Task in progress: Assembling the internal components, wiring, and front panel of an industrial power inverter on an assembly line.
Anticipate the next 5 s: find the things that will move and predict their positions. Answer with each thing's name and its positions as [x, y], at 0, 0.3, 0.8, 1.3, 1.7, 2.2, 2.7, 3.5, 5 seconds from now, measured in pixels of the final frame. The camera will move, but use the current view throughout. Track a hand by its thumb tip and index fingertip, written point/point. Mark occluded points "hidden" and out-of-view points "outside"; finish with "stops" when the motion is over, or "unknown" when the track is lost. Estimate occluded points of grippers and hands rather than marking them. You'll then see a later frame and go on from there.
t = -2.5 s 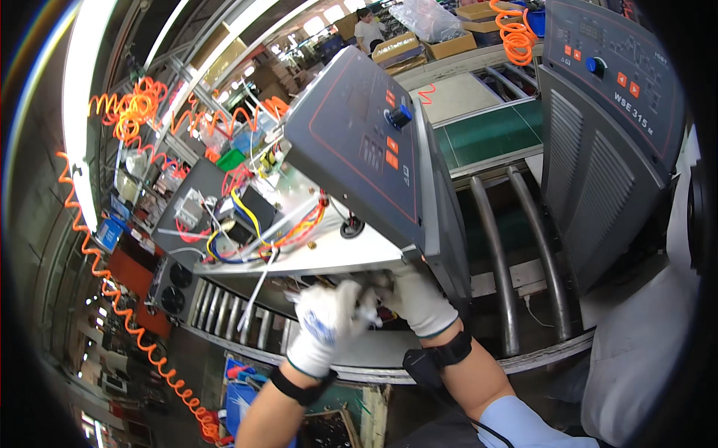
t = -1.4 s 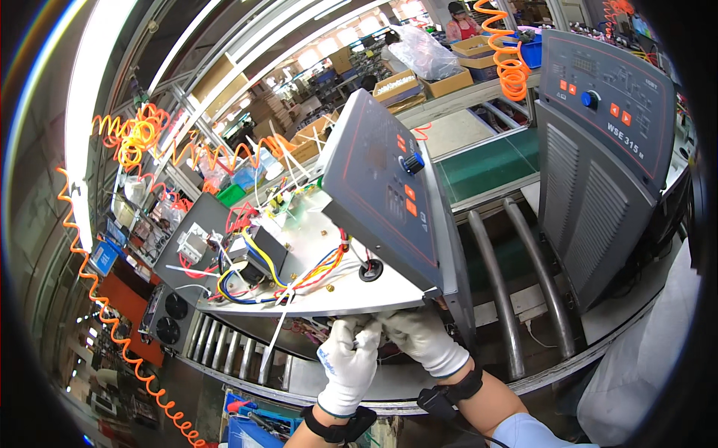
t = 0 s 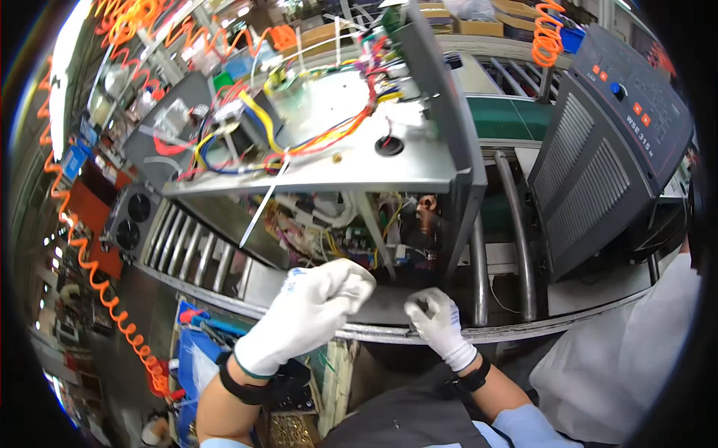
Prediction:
gray inverter with cable-tied wiring: [325, 179] [325, 179] [325, 179] [325, 179] [305, 164] [301, 152] [252, 156] [163, 181] [163, 181]
gray inverter with loose wiring: [606, 168] [606, 168] [606, 168] [606, 168] [606, 168] [606, 168] [631, 177] [615, 171] [565, 177]
left hand: [344, 290]/[357, 285] [186, 369]/[199, 366] [186, 393]/[170, 379] [206, 393]/[175, 362] [402, 216]/[425, 145] [285, 225]/[292, 185] [221, 187]/[216, 162] [614, 135]/[647, 80] [630, 293]/[626, 286]
right hand: [408, 305]/[416, 292] [419, 324]/[428, 318] [310, 414]/[310, 405] [360, 380]/[363, 348] [390, 278]/[453, 221] [568, 264]/[594, 260] [577, 237]/[600, 241] [490, 277]/[518, 250] [659, 232]/[650, 217]

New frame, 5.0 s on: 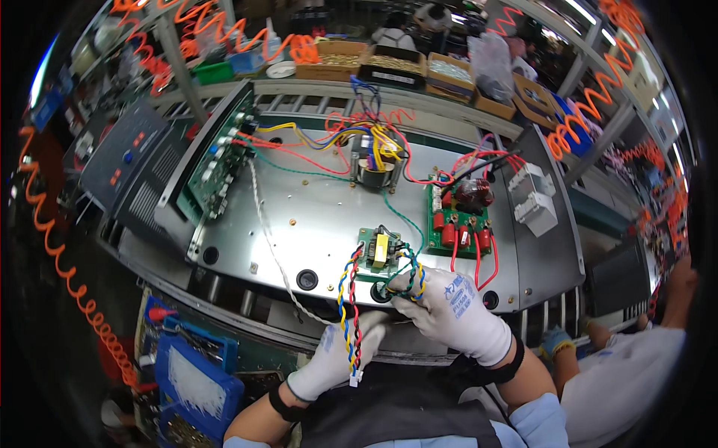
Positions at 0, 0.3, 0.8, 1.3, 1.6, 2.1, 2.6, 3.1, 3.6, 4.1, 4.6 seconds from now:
red, black, blue and yellow wire harness: [351, 314] [351, 314] [351, 314] [351, 314] [351, 314] [351, 314] [351, 314] [351, 314] [351, 314] [351, 314] [362, 288]
green, blue and yellow wire harness: [413, 274] [405, 285] [406, 283] [408, 291] [411, 276] [404, 281] [389, 270] [389, 270] [389, 270] [389, 270] hidden
white twisted wire: [286, 286] [286, 286] [286, 286] [286, 286] [286, 286] [286, 286] [320, 321] [307, 332] [315, 336] [311, 341] [311, 341]
thin green wire: [381, 196] [381, 196] [381, 196] [381, 196] [381, 196] [381, 196] [393, 202] [386, 192] [384, 187] [262, 233] [278, 237]
left hand: [377, 332]/[382, 327] [366, 306]/[382, 300] [380, 296]/[394, 288] [397, 302]/[407, 287] [390, 295]/[404, 284] [373, 292]/[390, 290] [348, 315]/[354, 314] [295, 311]/[307, 304] [298, 315]/[308, 301] [316, 294]/[323, 257] [348, 357]/[338, 348]
right hand: [394, 304]/[402, 290] [399, 307]/[397, 296] [397, 300]/[397, 287] [405, 305]/[402, 290] [421, 303]/[421, 302] [399, 300]/[403, 282] [407, 225]/[420, 195] [409, 215]/[400, 191] [401, 205]/[395, 188] [279, 404]/[259, 380] [360, 314]/[347, 288]

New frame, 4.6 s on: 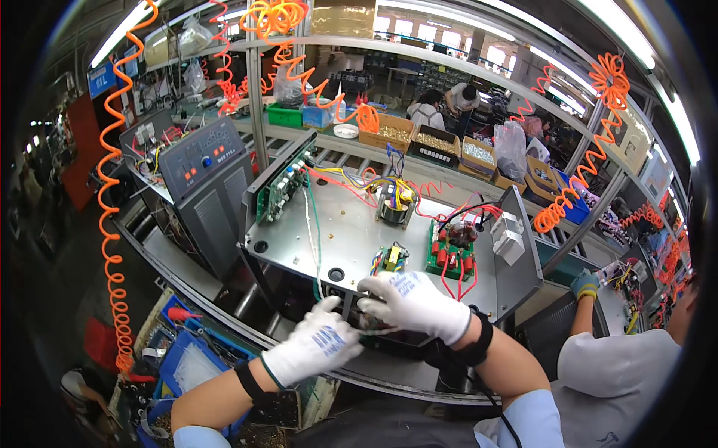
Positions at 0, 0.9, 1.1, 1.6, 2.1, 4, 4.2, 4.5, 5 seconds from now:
red, black, blue and yellow wire harness: [376, 274] [398, 297] [387, 269] [388, 277] [385, 274] [400, 283] [400, 278] [405, 265] [379, 274]
thin green wire: [319, 241] [322, 230] [358, 254] [377, 219] stops
left hand: [352, 348]/[345, 340] [354, 277]/[361, 270] [349, 260]/[356, 240] [380, 306]/[391, 301] [377, 298]/[392, 295] [384, 295]/[387, 288] [387, 291]/[387, 284] [402, 284]/[399, 276] [359, 330]/[354, 324]
right hand: [370, 300]/[363, 282] [395, 331]/[391, 323] [380, 295]/[378, 288] [395, 297]/[397, 292] [395, 294]/[391, 281] [404, 319]/[398, 299] [402, 317]/[397, 297] [403, 318]/[399, 291] [516, 278]/[523, 260]

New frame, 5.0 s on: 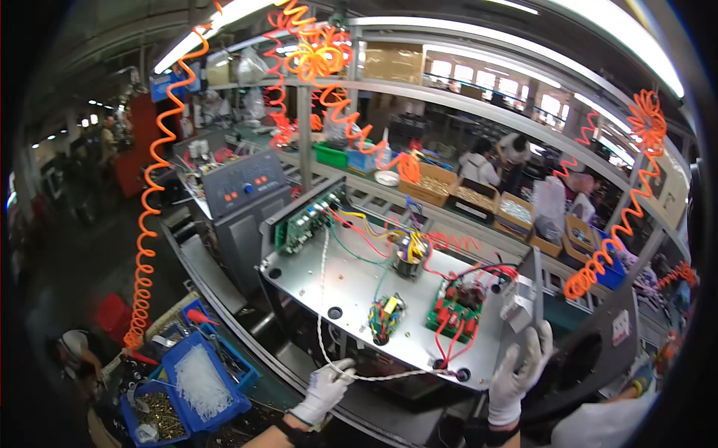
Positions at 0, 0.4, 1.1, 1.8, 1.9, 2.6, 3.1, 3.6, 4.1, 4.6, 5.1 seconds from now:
red, black, blue and yellow wire harness: [379, 323] [379, 323] [382, 342] [388, 340] [383, 343] [377, 350] [369, 346] [375, 345] [387, 354] [396, 344] [391, 350]
green, blue and yellow wire harness: [393, 321] [393, 321] [393, 321] [393, 321] [393, 321] [393, 321] [393, 321] [393, 321] [393, 321] [388, 353] [410, 344]
left hand: [352, 372]/[350, 365] [393, 351]/[383, 357] [370, 357]/[366, 342] [366, 353]/[369, 348] [370, 353]/[371, 346] [362, 358]/[366, 347] [366, 353]/[358, 349] [367, 356]/[360, 353] [379, 371]/[374, 369] [384, 360]/[395, 340] [384, 364]/[394, 344]
right hand: [518, 350]/[528, 331] [531, 340]/[532, 324] [392, 367]/[393, 360] [391, 342]/[387, 344] [395, 347]/[395, 357] [368, 362]/[374, 357] [382, 343]/[394, 350] [416, 361]/[418, 363] [404, 366]/[414, 369] [403, 364]/[407, 358] [443, 352]/[434, 342]

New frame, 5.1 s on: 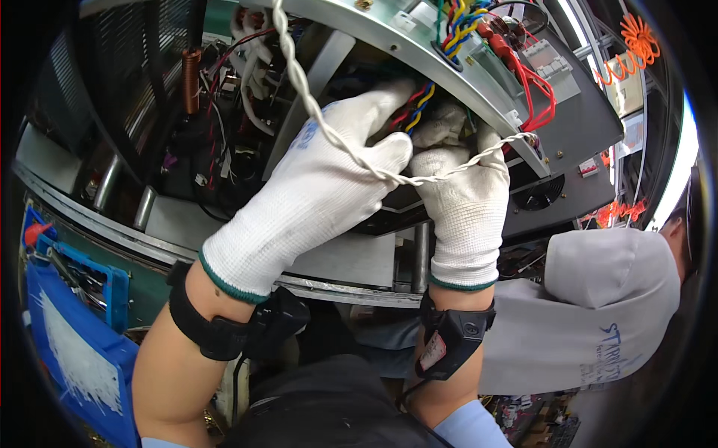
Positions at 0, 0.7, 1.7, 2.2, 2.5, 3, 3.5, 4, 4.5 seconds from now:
red, black, blue and yellow wire harness: [412, 109] [404, 92] [398, 89] [393, 92] [381, 86] [358, 90] [383, 72] [393, 60] [403, 53]
green, blue and yellow wire harness: [451, 95] [431, 93] [431, 84] [424, 84] [410, 72] [410, 43] outside stops
left hand: [405, 141]/[403, 100] [396, 126]/[389, 68] [387, 125]/[387, 62] [387, 131]/[386, 102] [374, 123]/[367, 108] [320, 126]/[323, 109] [326, 90]/[326, 44] [322, 88]/[322, 58] [328, 96]/[326, 38]
right hand: [487, 123]/[472, 103] [423, 129]/[435, 92] [420, 135]/[428, 89] [448, 91]/[432, 85] [443, 85]/[435, 78] [418, 82]/[408, 70] [372, 92]/[371, 112] [352, 77]/[367, 55] [366, 49]/[369, 36]

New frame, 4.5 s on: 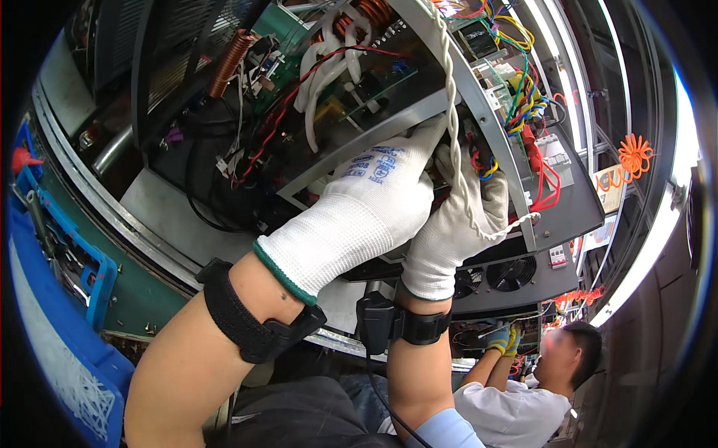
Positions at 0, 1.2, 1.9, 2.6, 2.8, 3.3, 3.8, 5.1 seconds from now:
gray inverter with loose wiring: [393, 112] [393, 112] [366, 108] [363, 99] [362, 101] stops
red, black, blue and yellow wire harness: [485, 166] [481, 163] [441, 133] [434, 83] [442, 83] [457, 91] [482, 95] [497, 97]
green, blue and yellow wire harness: [530, 110] [530, 110] [530, 110] [530, 110] [530, 110] [523, 108] [518, 107] [519, 123]
left hand: [421, 178]/[428, 122] [428, 185]/[458, 132] [318, 133]/[297, 82] [479, 69]/[439, 39] [474, 72]/[444, 49] [467, 72]/[453, 58] [484, 83]/[513, 32] [221, 257]/[223, 211]
right hand: [466, 155]/[471, 144] [464, 148]/[469, 142] [531, 228]/[560, 226] [519, 222]/[549, 217] [518, 229]/[549, 222] [495, 130]/[505, 110] [515, 119]/[515, 88] [530, 124]/[525, 104]

